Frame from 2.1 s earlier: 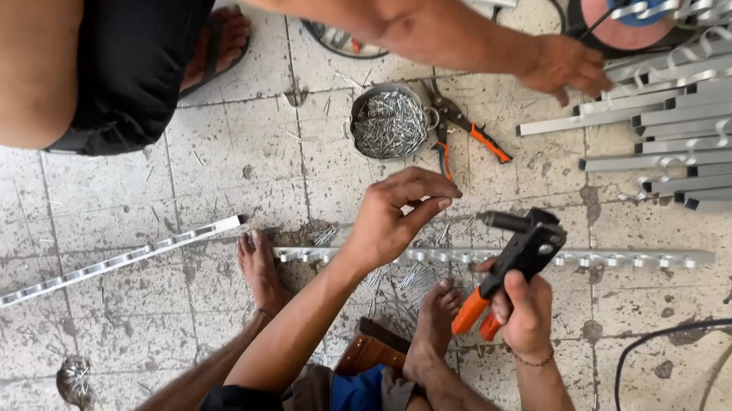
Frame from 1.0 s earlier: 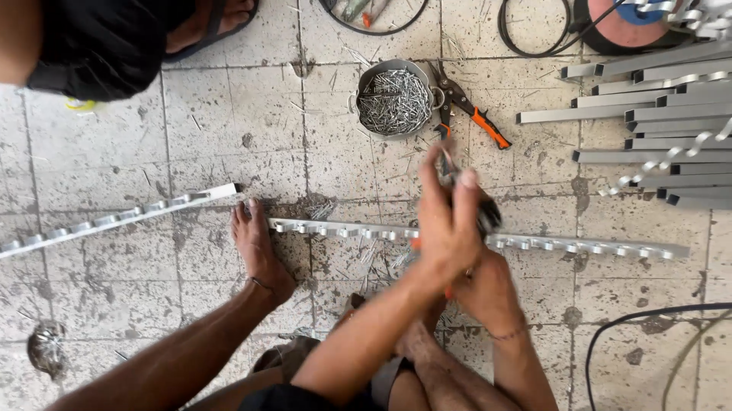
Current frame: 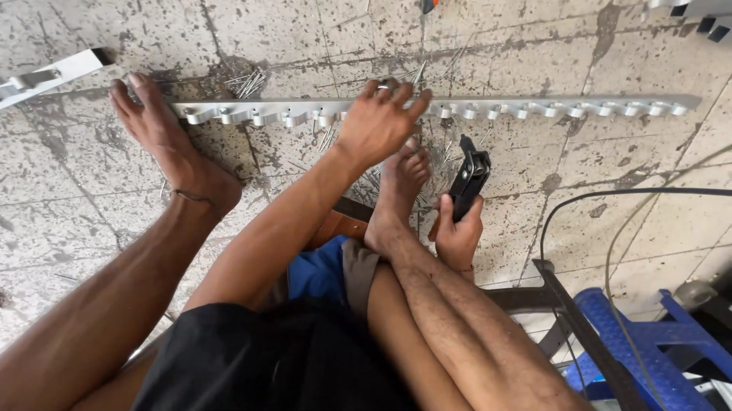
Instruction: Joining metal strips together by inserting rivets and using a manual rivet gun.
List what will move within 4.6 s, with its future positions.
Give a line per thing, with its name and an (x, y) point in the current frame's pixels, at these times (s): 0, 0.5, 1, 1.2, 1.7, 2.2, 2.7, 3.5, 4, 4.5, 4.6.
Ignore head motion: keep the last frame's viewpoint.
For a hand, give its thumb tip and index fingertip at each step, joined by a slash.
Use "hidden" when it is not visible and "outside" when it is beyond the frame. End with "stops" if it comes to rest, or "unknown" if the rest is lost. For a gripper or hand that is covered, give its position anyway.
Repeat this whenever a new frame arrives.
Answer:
black rivet gun with orange handles: (468, 185) (457, 171) (457, 169) (454, 170) (448, 169) (445, 154) (465, 146) (453, 152) (454, 160) (465, 174) (459, 166)
aluminium bar with wavy metal strip: (435, 108) (436, 110) (435, 111) (435, 115) (421, 120) (419, 95) stops
left hand: (414, 127)/(421, 96) (426, 111)/(432, 95) (417, 113)/(420, 114) (416, 119)/(420, 123) (416, 130)/(422, 123) (462, 156)/(423, 154) (467, 110)/(459, 125) outside/(10, 67) outside/(27, 69) (12, 74)/(47, 72) (31, 74)/(79, 76)
right hand: (450, 197)/(452, 198) (391, 153)/(407, 153) (396, 158)/(412, 148) (395, 163)/(415, 152) (385, 171)/(390, 174) (428, 179)/(451, 166) (443, 185)/(438, 200) (408, 88)/(414, 109) (464, 91)/(426, 100) (429, 128)/(451, 85) (473, 118)/(440, 115)

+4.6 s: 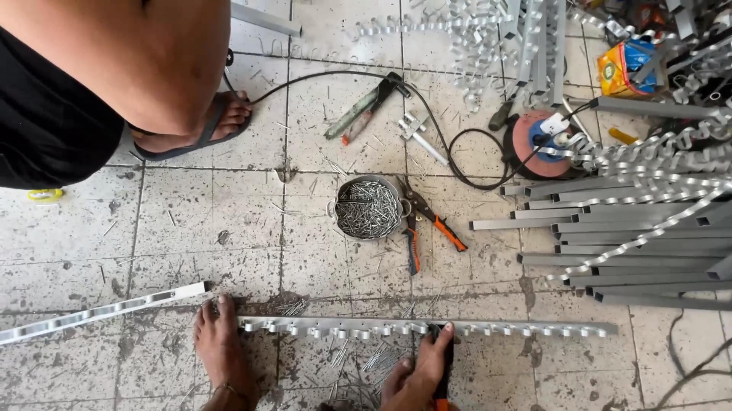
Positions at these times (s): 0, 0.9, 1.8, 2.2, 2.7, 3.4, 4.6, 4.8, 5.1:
black rivet gun with orange handles: (445, 368) (450, 366) (445, 377) (438, 344) (448, 372) (439, 376) (447, 363) (449, 363) (460, 340)
left hand: (224, 297)/(228, 301) (223, 299)/(216, 301) (221, 305)/(215, 305) (232, 307)/(231, 303) (240, 306)/(222, 304) (233, 312)/(228, 308) (359, 224)/(356, 223) (363, 220)/(365, 222) (410, 275)/(420, 271)
right hand: (449, 338)/(429, 339) (445, 330)/(416, 337) outside (433, 380)/(436, 399) outside outside (460, 370)/(421, 352) (459, 366)/(426, 366) (462, 338)/(435, 348)

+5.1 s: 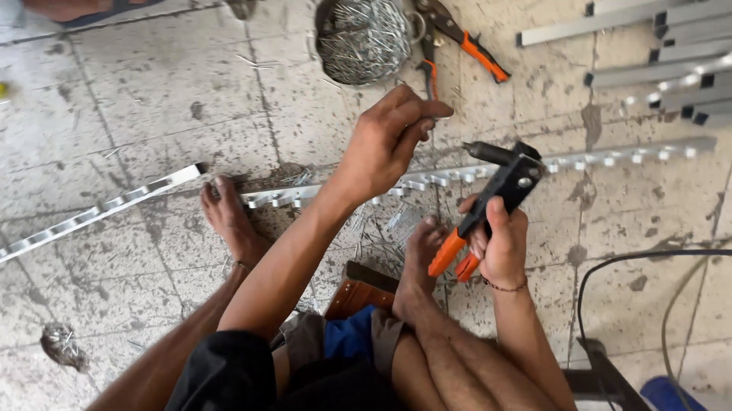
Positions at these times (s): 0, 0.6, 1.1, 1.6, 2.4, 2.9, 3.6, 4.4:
black rivet gun with orange handles: (495, 200) (493, 196) (488, 212) (482, 201) (443, 228) (446, 221) (442, 231) (442, 235)
aluminium bar with wavy metal strip: (471, 172) (471, 172) (471, 172) (471, 172) (444, 180) (422, 182) stops
small silver rivet: (440, 118) (453, 146) (458, 155) (447, 137) hidden hidden hidden hidden
left hand: (430, 121)/(446, 113) (422, 141)/(450, 138) (450, 152)/(451, 137) (441, 152)/(444, 124) (421, 193)/(417, 187) (420, 194)/(423, 187) (443, 184)/(445, 204) (432, 179)/(442, 207)
right hand: (499, 200)/(462, 208) (498, 196)/(459, 211) (451, 230)/(452, 216) (466, 233)/(465, 223) (432, 242)/(448, 235) (429, 228)/(439, 235) (429, 264)/(430, 275) (432, 270)/(440, 284)

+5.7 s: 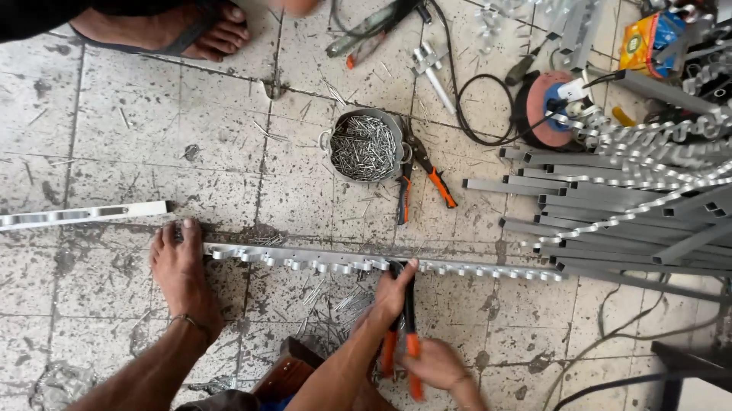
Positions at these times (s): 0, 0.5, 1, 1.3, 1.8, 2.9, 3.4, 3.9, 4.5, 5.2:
black rivet gun with orange handles: (408, 316) (408, 310) (409, 311) (406, 310) (408, 312) (415, 314) (436, 314) (441, 296) (381, 366) (459, 296)
left hand: (414, 263)/(408, 287) (417, 264)/(414, 285) (417, 264)/(412, 277) (416, 264)/(413, 286) (418, 267)/(414, 287) (432, 267)/(414, 276) (427, 272)/(430, 290) (397, 169)/(387, 160) (374, 165)/(367, 149) (448, 243)/(445, 231)
right hand: (393, 351)/(406, 368) (386, 342)/(387, 351) (392, 345)/(389, 354) (388, 338)/(391, 354) (394, 345)/(387, 356) (398, 341)/(399, 361) (433, 368)/(425, 369) (444, 327)/(463, 302) (430, 386)/(373, 354) (471, 296)/(440, 288)

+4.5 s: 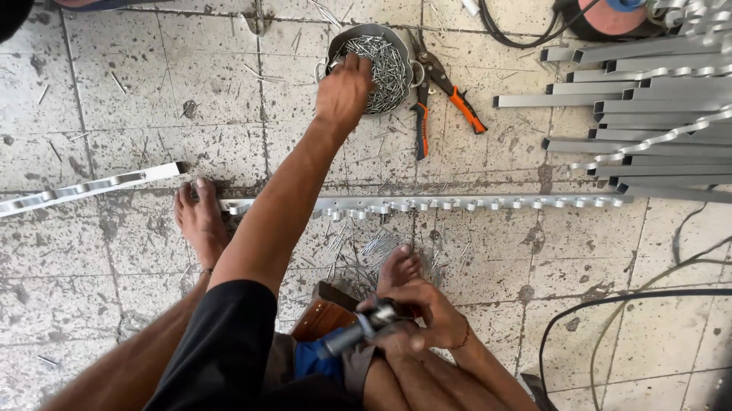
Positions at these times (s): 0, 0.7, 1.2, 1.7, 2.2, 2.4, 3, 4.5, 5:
black rivet gun with orange handles: (366, 325) (465, 239) (461, 240) (458, 240) (459, 239) (456, 237) (455, 237) (469, 238) (486, 271)
small silver rivet: hidden (439, 183) (431, 183) (435, 189) (429, 182) (432, 179) (437, 182) (452, 199) hidden
left hand: (371, 89)/(359, 71) (433, 181)/(431, 166) (421, 179)/(413, 170) (426, 184)/(419, 175) (421, 180)/(411, 171) (425, 183)/(415, 170) (429, 182)/(419, 167) (446, 188)/(454, 182) (412, 264)/(415, 259)
right hand: (416, 348)/(362, 310) (478, 239)/(443, 231) (472, 239)/(437, 233) (479, 237)/(436, 233) (470, 236)/(436, 230) (472, 236)/(431, 231) (476, 234)/(431, 227) (453, 254)/(455, 250) (468, 283)/(466, 286)

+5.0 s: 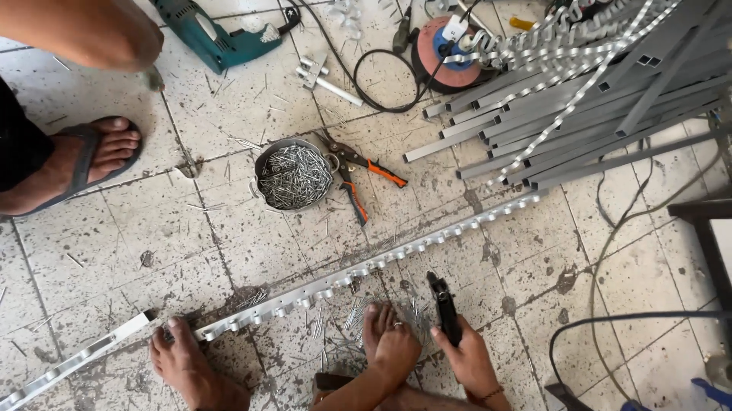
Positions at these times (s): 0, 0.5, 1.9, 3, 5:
black rivet gun with orange handles: (446, 313) (418, 316) (401, 312) (403, 313) (416, 316)
left hand: (390, 336)/(394, 330) (374, 324)/(390, 314) (361, 319)/(372, 314) (366, 324)/(376, 319) (393, 354)/(386, 347)
right hand: (434, 330)/(437, 335) (411, 335)/(413, 335) (395, 332)/(408, 331) (396, 335)/(410, 334) (394, 331)/(405, 321)

